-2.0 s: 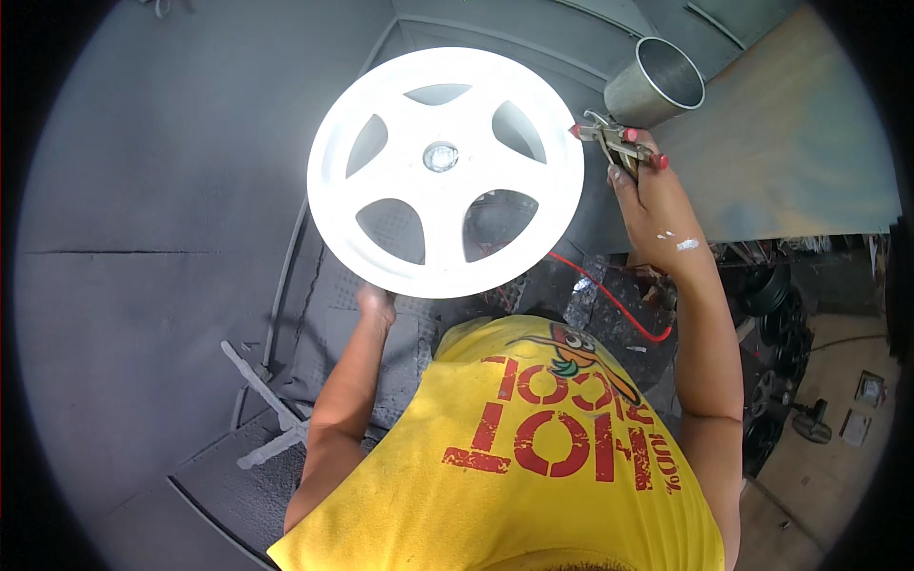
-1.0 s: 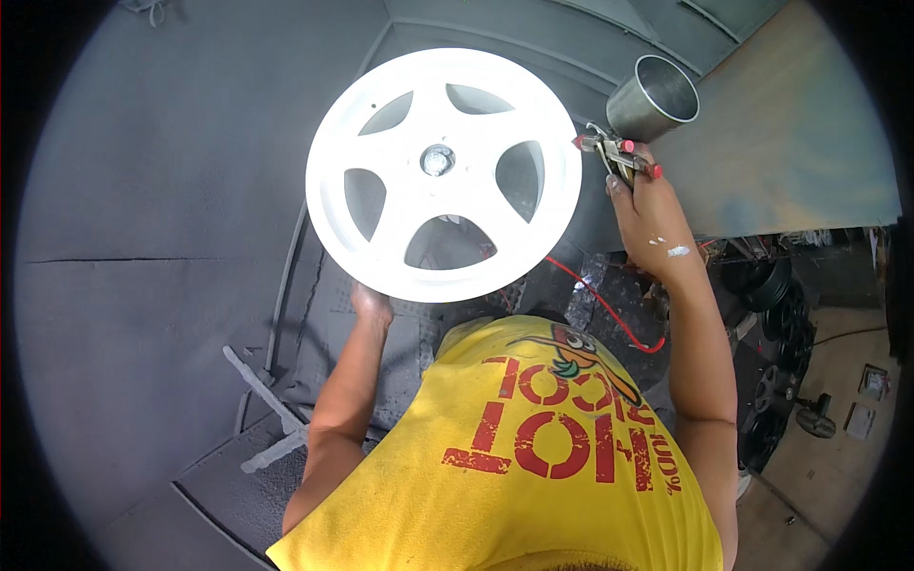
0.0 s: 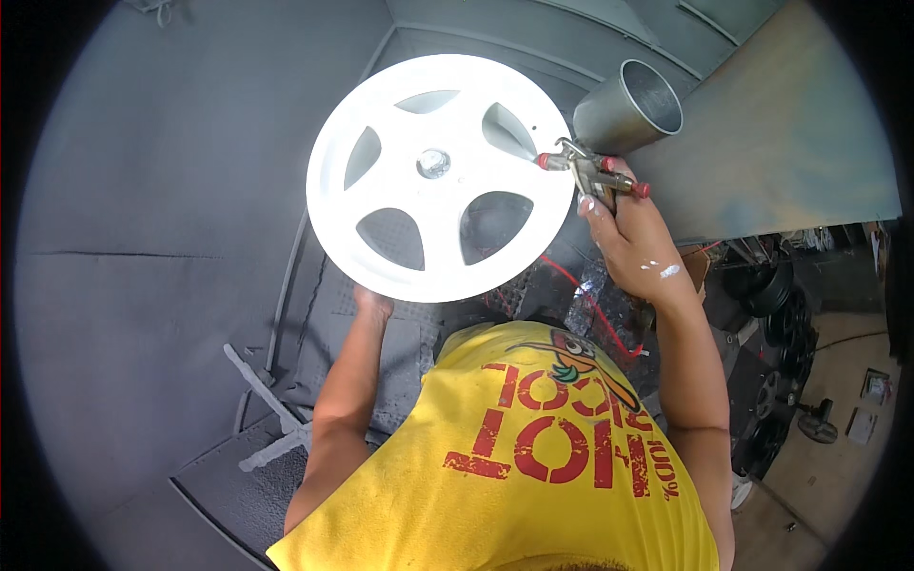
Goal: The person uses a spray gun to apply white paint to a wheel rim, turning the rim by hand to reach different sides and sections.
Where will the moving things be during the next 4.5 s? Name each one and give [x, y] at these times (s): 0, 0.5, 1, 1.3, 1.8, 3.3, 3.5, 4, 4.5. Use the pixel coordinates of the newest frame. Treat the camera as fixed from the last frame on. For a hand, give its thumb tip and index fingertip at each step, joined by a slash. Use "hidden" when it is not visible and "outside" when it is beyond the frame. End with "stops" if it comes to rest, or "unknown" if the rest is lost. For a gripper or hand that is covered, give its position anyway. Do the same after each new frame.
metal spray gun with paint cup: [597, 154] [653, 152] [575, 258] [601, 223] [568, 259] [575, 249] [621, 204] [569, 258] [608, 216]
left hand: [369, 256]/[378, 249] [401, 283]/[409, 277] [394, 274]/[399, 266] [420, 286]/[424, 281] [466, 299]/[468, 290] [437, 284]/[442, 280] [464, 299]/[467, 291] [402, 281]/[409, 274] [442, 292]/[449, 287]
right hand: [592, 201]/[593, 179] [638, 190]/[644, 166] [593, 299]/[574, 269] [604, 268]/[599, 234] [580, 305]/[567, 283] [584, 294]/[576, 265] [614, 247]/[611, 223] [580, 298]/[565, 274] [614, 267]/[604, 240]

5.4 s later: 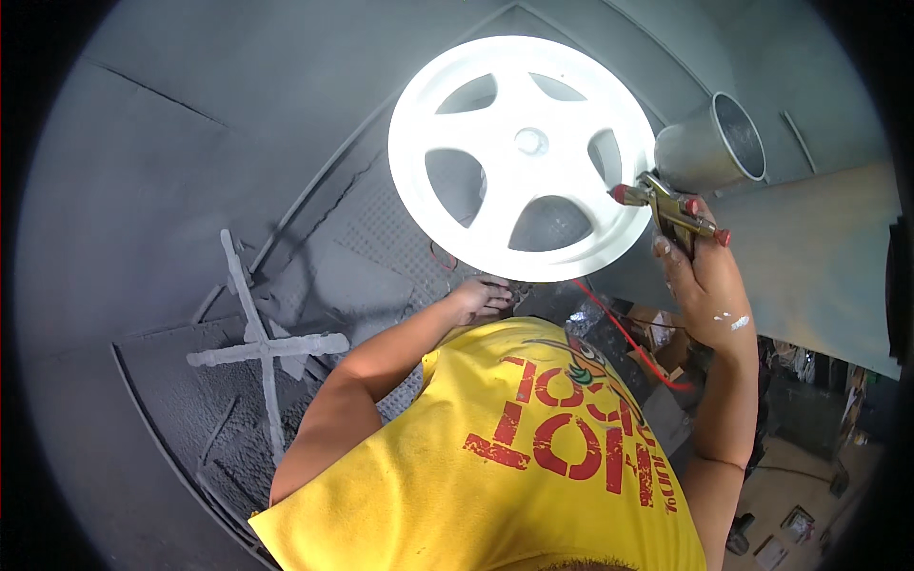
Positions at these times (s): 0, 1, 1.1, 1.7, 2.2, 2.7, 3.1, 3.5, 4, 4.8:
metal spray gun with paint cup: [671, 190] [675, 252] [665, 254] [515, 179] [564, 49] [700, 126] [697, 241] [660, 98] [624, 61] [621, 54]
left hand: [503, 289]/[506, 287] [499, 276]/[505, 276] [498, 276]/[504, 275] [499, 272]/[506, 275] [511, 276]/[521, 280] [458, 330]/[461, 338] [449, 370]/[462, 380] [426, 263]/[433, 269] [416, 187]/[421, 186] [444, 254]/[452, 252]
right hand: [673, 242]/[671, 206] [670, 287]/[674, 261] [661, 294]/[664, 266] [528, 221]/[521, 182] [563, 90]/[585, 104] [690, 162]/[697, 165] [692, 281]/[682, 249] [646, 140]/[649, 146] [616, 91]/[624, 93] [612, 82]/[623, 90]

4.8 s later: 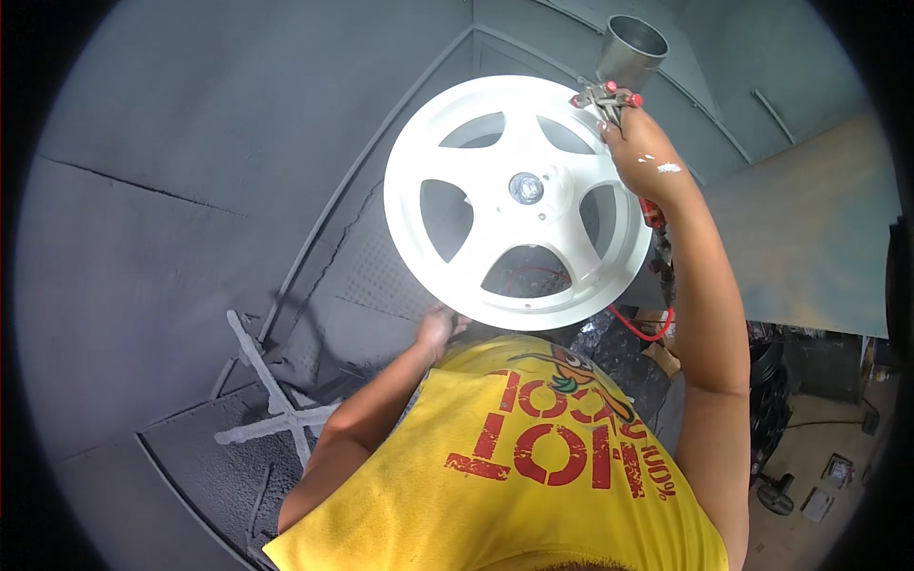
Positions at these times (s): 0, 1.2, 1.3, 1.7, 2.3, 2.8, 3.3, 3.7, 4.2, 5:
metal spray gun with paint cup: [611, 91] [607, 86] [615, 91] [576, 104] [593, 87] [555, 98] [596, 85] [582, 99] [625, 85] [721, 280]
left hand: [457, 306]/[464, 302] [476, 314]/[481, 308] [475, 318]/[479, 312] [429, 274]/[437, 266] [471, 317]/[475, 313] [422, 270]/[429, 265] [457, 299]/[465, 295] [445, 288]/[453, 285] [434, 285]/[440, 279] [456, 292]/[461, 285]
right hand: [607, 123]/[617, 128] [605, 121]/[618, 123] [616, 127]/[623, 122] [577, 149]/[584, 155] [589, 124]/[610, 135] [555, 147]/[560, 162] [591, 121]/[608, 127] [576, 139]/[591, 143] [618, 122]/[639, 133] [714, 317]/[717, 293]

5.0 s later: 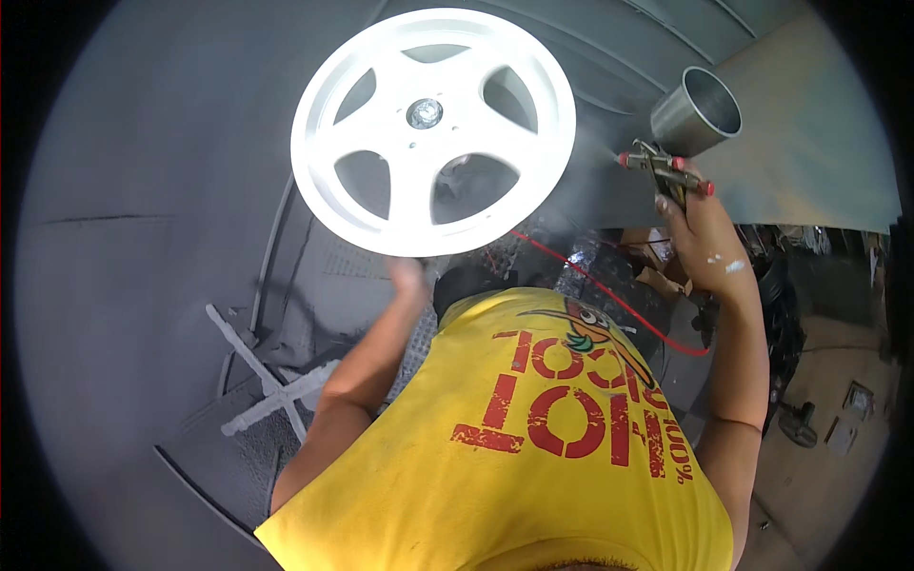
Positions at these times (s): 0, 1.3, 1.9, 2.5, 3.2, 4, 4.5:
white five-spoke wheel rim: [426, 116] [523, 108] [490, 111] [491, 86] [483, 130] [494, 116] [463, 119]
metal spray gun with paint cup: [668, 156] [613, 122] [683, 34] [694, 60] [679, 33] [691, 243] [720, 202]
left hand: [404, 235]/[411, 228] [526, 244]/[529, 230] [487, 233]/[498, 237] [326, 106]/[333, 107] [414, 292]/[421, 294] [408, 233]/[426, 225] [346, 165]/[356, 164]
right hand: [669, 201]/[667, 173] [640, 177]/[619, 141] [672, 68]/[674, 50] [681, 87]/[684, 86] [665, 66]/[666, 80] [693, 278]/[686, 250] [715, 234]/[715, 209]

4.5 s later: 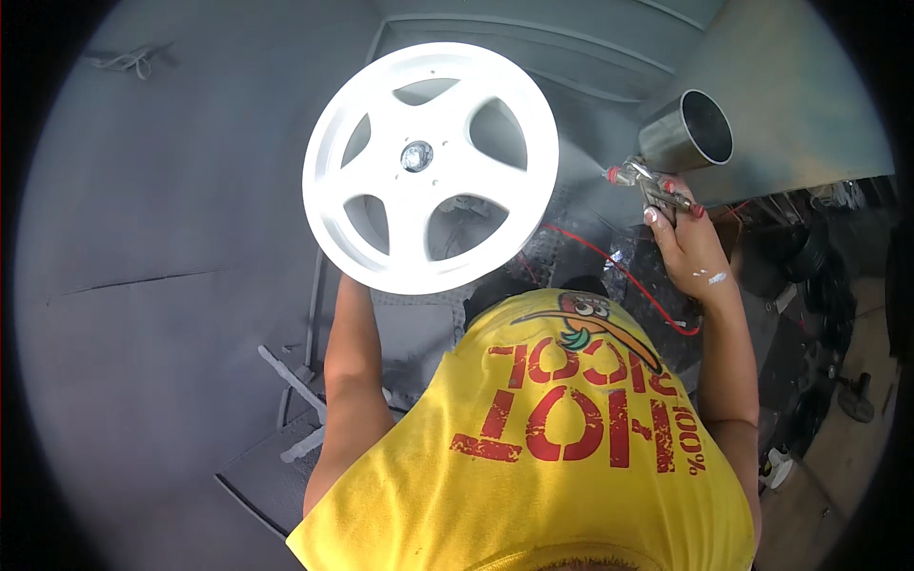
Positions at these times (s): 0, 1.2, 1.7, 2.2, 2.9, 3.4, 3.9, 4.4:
metal spray gun with paint cup: [656, 173] [689, 183] [680, 204] [664, 217] [634, 227] [622, 207] [522, 152] [506, 169]
left hand: [342, 215]/[353, 211] [452, 274]/[454, 269] [530, 324]/[522, 307] [487, 269]/[481, 256] [508, 270]/[507, 252] [510, 326]/[514, 310] [497, 307]/[499, 309] [430, 281]/[428, 270]
right hand: [655, 211]/[654, 183] [673, 208]/[668, 215] [669, 232]/[661, 235] [649, 245]/[648, 215] [612, 265]/[617, 233] [603, 252]/[605, 219] [546, 203]/[529, 177] [532, 215]/[516, 190]

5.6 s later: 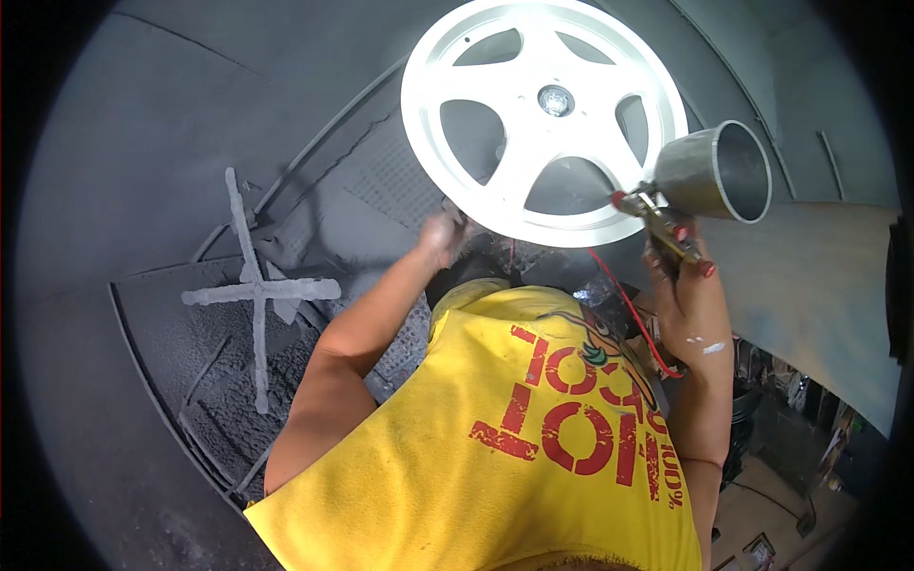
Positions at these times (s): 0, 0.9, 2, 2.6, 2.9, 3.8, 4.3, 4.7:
metal spray gun with paint cup: [665, 211] [656, 202] [631, 201] [649, 200] [722, 202] [738, 175] [725, 189] [721, 213]
left hand: [460, 216]/[467, 206] [469, 232]/[478, 221] [459, 212]/[467, 200] [512, 253]/[522, 245] [504, 246]/[511, 236] [437, 193]/[445, 187] [464, 213]/[489, 222] [405, 156]/[429, 153]
right hand: [655, 259]/[662, 219] [648, 249]/[658, 209] [626, 249]/[626, 210] [638, 248]/[638, 214] [703, 231]/[710, 210] [724, 200]/[733, 182] [709, 218]/[716, 200] [703, 247]/[707, 225]

